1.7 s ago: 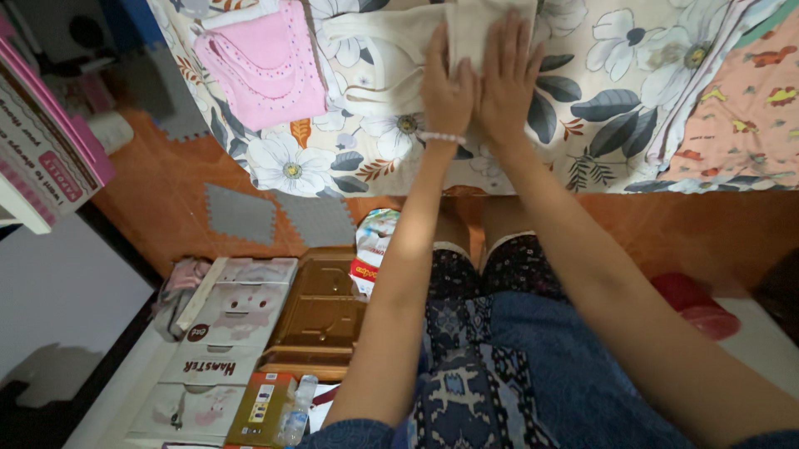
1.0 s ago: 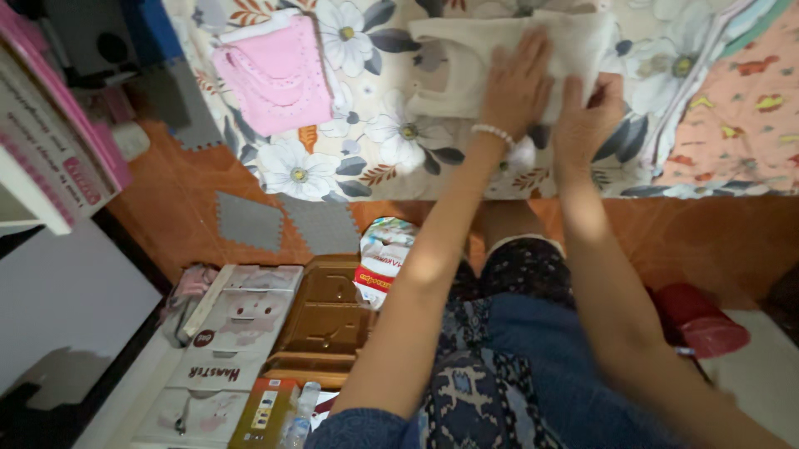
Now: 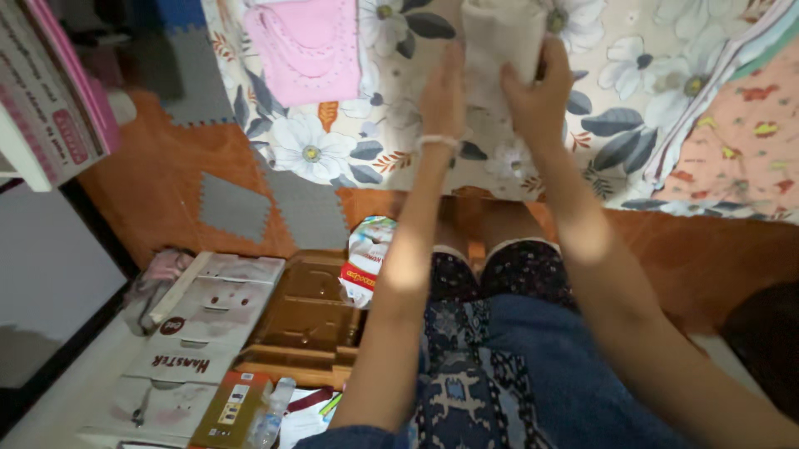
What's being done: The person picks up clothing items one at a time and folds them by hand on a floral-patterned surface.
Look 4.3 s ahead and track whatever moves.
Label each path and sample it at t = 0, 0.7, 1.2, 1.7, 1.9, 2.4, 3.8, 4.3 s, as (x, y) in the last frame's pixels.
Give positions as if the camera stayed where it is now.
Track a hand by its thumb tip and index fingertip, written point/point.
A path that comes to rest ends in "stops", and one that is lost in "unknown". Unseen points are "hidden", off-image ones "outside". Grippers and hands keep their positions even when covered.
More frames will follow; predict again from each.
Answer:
cream white tank top: (502, 52) (337, 60) (339, 43) (354, 64) (342, 55) stops
peach dinosaur-print top with green trim: (743, 135) (743, 135) (743, 135) (743, 135) (743, 135) (725, 126) (607, 271) (546, 117)
left hand: (455, 51)/(442, 37) (314, 77)/(312, 43) (336, 57)/(294, 21) (400, 101)/(402, 65) (501, 134)/(515, 115) (738, 106)/(759, 103) (478, 218)/(508, 212) (520, 86)/(526, 57)
right hand: (505, 71)/(516, 50) (384, 42)/(393, 13) (382, 32)/outside (619, 176)/(631, 168) (699, 206)/(709, 207) (699, 184)/(726, 174) outside (723, 74)/(734, 74)

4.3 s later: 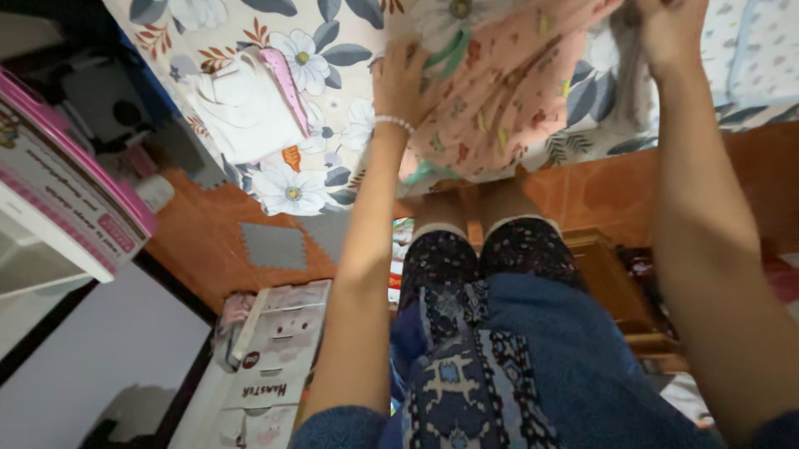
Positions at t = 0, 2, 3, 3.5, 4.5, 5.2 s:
peach dinosaur-print top with green trim: (497, 94) (451, 72) (456, 72) (464, 77) (457, 62) (457, 64)
left hand: (431, 83)/(423, 57) (389, 35)/(371, 3) (389, 157)/(362, 133) (440, 173)/(442, 156) (410, 98)/(403, 94) (400, 142)/(384, 111)

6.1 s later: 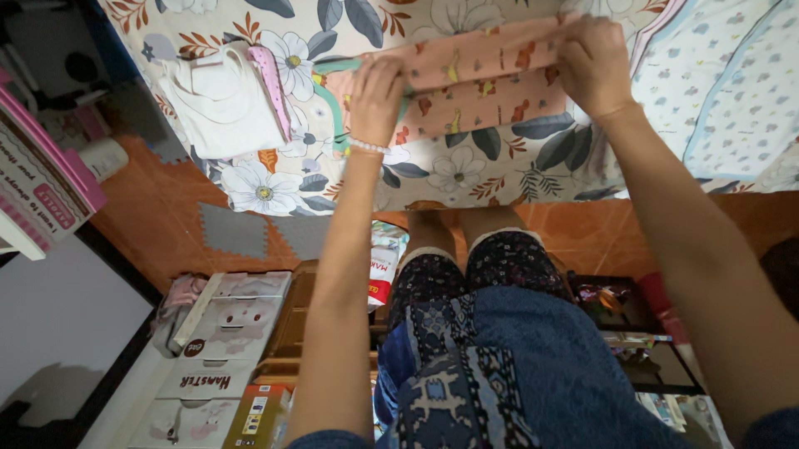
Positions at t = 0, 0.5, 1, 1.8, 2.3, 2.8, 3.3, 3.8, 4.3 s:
peach dinosaur-print top with green trim: (464, 85) (469, 82) (448, 76) (417, 77) (438, 68) (412, 79) (373, 80) (399, 75) (394, 74)
left hand: (400, 85)/(400, 77) (453, 99)/(449, 58) (499, 79)/(496, 33) (446, 65)/(437, 55) (444, 64)/(424, 24) (461, 68)/(446, 30) (353, 75)/(357, 60) (386, 56)/(383, 62) (353, 59)/(325, 42)
right hand: (565, 53)/(563, 54) (495, 77)/(503, 35) (550, 46)/(586, 30) (459, 97)/(462, 74) (472, 54)/(498, 13) (477, 68)/(490, 56) (351, 141)/(350, 109) (426, 61)/(439, 37) (432, 21)/(443, 12)

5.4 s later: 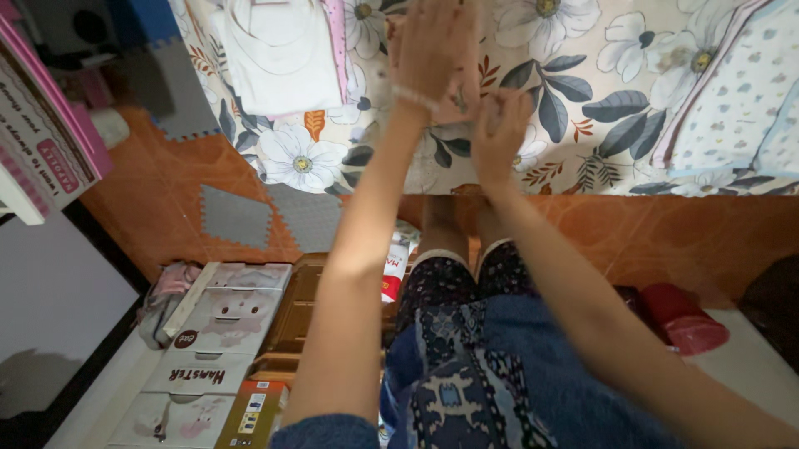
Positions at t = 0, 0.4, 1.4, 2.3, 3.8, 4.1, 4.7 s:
peach dinosaur-print top with green trim: (447, 65) (431, 47) (324, 93) (319, 52) (299, 57) stops
white patterned top with light blue trim: (743, 97) (743, 97) (743, 97) (743, 97) (755, 89) (779, 92) (610, 265)
left hand: (458, 30)/outside (418, 39)/(399, 3) (296, 105)/(289, 59) (415, 84)/(395, 43) (708, 68)/(751, 43) (746, 32)/(792, 25) (512, 255)/(515, 241)
right hand: (484, 101)/(489, 97) (447, 44)/(474, 2) (364, 76)/(376, 21) (638, 141)/(647, 131) (734, 179)/(742, 170) outside (732, 313)/(737, 308)

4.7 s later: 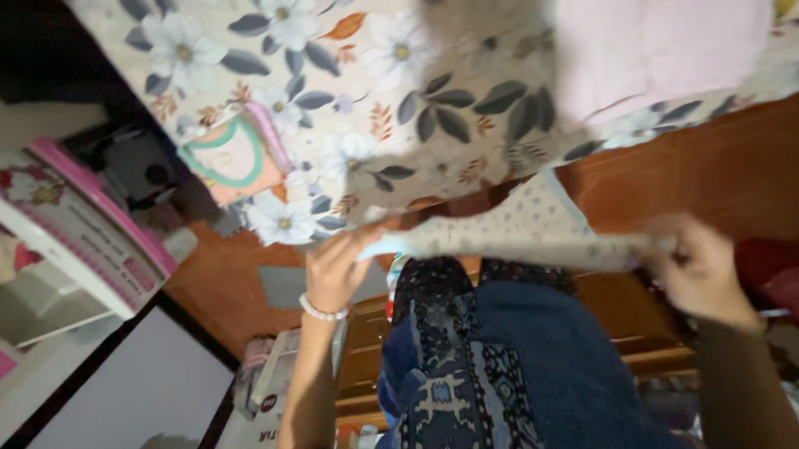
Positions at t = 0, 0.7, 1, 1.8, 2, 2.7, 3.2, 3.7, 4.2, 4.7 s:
white patterned top with light blue trim: (524, 234) (402, 110) (397, 117) (404, 121) (405, 116) (405, 124) (401, 104) (395, 103) (410, 100) (364, 112)
left hand: (378, 250)/(372, 238) (297, 82)/(291, 80) (282, 111)/(283, 98) (309, 141)/(305, 122) (383, 116)/(366, 81) (349, 204)/(356, 182) (319, 153)/(317, 148) (384, 142)/(391, 110) (451, 101)/(432, 63) (384, 90)/(392, 87)
right hand: (644, 249)/(645, 243) (494, 37)/(499, 32) (487, 35)/(492, 23) (478, 76)/(462, 70) (414, 92)/(403, 61) (481, 162)/(469, 150) (476, 82)/(482, 78) (416, 119)/(411, 86) (459, 77)/(482, 57) (375, 144)/(364, 118)

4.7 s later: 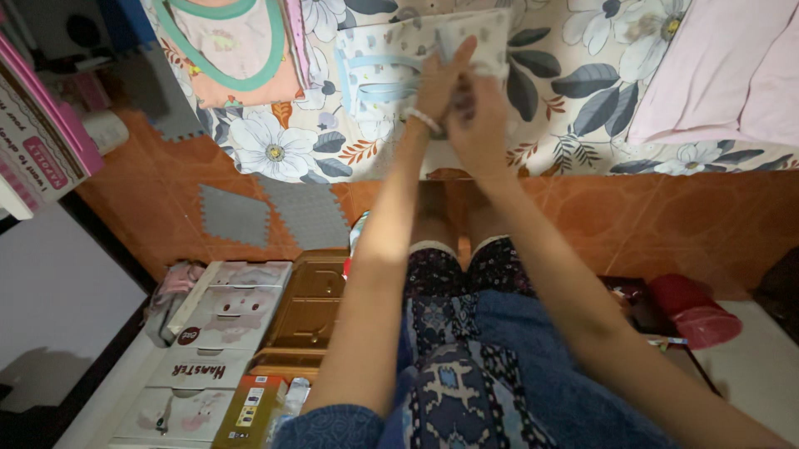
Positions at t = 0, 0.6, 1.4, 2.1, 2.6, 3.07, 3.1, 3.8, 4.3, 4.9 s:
white patterned top with light blue trim: (427, 62) (432, 63) (439, 61) (426, 66) (426, 68) (432, 68) (434, 71) (433, 68) (432, 69) (395, 71)
left hand: (470, 47)/(471, 46) (442, 40)/(439, 28) (449, 66)/(433, 70) (485, 49)/(474, 57) (485, 54)/(475, 58) (490, 50)/(482, 32) (490, 50)/(482, 32) (478, 73)/(490, 38) (457, 87)/(447, 45) (385, 62)/(375, 55)
right hand: (456, 109)/(459, 74) (483, 74)/(487, 33) (500, 58)/(508, 47) (502, 53)/(503, 51) (517, 65)/(511, 55) (479, 90)/(493, 78) (479, 94)/(493, 80) (511, 69)/(533, 40) (477, 77)/(500, 58) (400, 111)/(407, 86)

